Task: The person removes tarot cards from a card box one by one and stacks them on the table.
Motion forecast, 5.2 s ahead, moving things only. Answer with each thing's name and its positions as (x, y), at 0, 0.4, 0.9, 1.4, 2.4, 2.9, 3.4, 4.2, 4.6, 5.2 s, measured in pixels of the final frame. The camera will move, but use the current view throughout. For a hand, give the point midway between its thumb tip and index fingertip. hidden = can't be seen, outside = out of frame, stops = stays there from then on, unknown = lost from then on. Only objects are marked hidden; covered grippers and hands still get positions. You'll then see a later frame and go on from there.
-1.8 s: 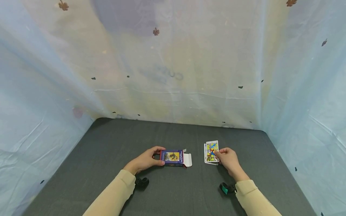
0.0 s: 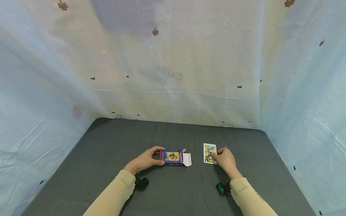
tarot card with a white horse and rider: hidden hidden hidden hidden hidden hidden (184, 157) (186, 157) (187, 157) (192, 155)
right hand: (214, 156) (214, 156) (205, 151) (187, 154) (181, 159) (181, 162) (182, 161) (186, 155) (187, 155) (196, 153)

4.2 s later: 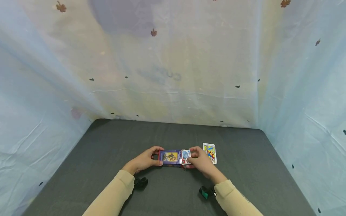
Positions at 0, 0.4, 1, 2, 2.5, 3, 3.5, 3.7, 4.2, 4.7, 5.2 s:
tarot card with a white horse and rider: (185, 157) (186, 157) (192, 154) (205, 159) (213, 155) (210, 152) (210, 153) (206, 152) (205, 152) (207, 153) (208, 153)
right hand: (186, 155) (186, 155) (195, 153) (209, 151) (216, 146) (213, 144) (213, 146) (213, 146) (211, 148) stops

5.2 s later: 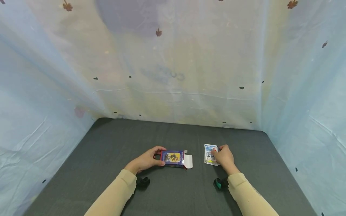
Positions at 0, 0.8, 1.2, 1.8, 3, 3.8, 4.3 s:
right hand: (215, 151) (215, 155) (212, 158) (214, 157) (202, 152) (183, 159) (182, 161)

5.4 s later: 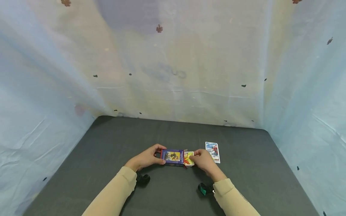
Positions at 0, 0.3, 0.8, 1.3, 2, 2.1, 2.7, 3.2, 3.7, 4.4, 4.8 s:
tarot card with a red-robed figure: (189, 158) (191, 156) (191, 157) (193, 160) (195, 162) (196, 163) (207, 154) (216, 148) (214, 149) (213, 152) (213, 152)
right hand: (189, 158) (193, 156) (191, 155) (193, 158) (197, 161) (198, 160) (209, 154) (218, 150) (216, 151) (217, 155) (217, 155)

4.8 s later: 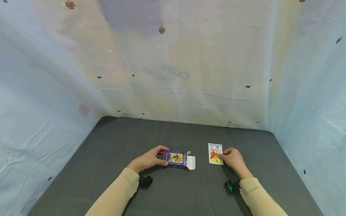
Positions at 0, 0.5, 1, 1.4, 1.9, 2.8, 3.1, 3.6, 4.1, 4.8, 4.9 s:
right hand: (220, 157) (219, 157) (219, 158) (220, 156) (217, 152) (215, 154) (215, 149) (196, 150) (187, 156) (187, 162) (186, 163)

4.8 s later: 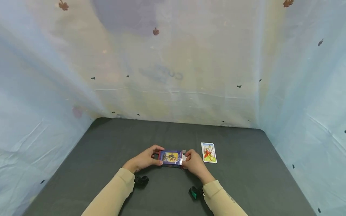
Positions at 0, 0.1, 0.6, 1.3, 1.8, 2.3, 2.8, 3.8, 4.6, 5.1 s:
tarot card with a red-winged angel and couple: hidden hidden hidden (186, 158) (191, 159) (192, 161) (192, 163) (201, 157) (211, 150) (209, 150)
right hand: (182, 161) (181, 161) (181, 163) (187, 159) (197, 159) (192, 157) (192, 160) (205, 157) (214, 153) (213, 154)

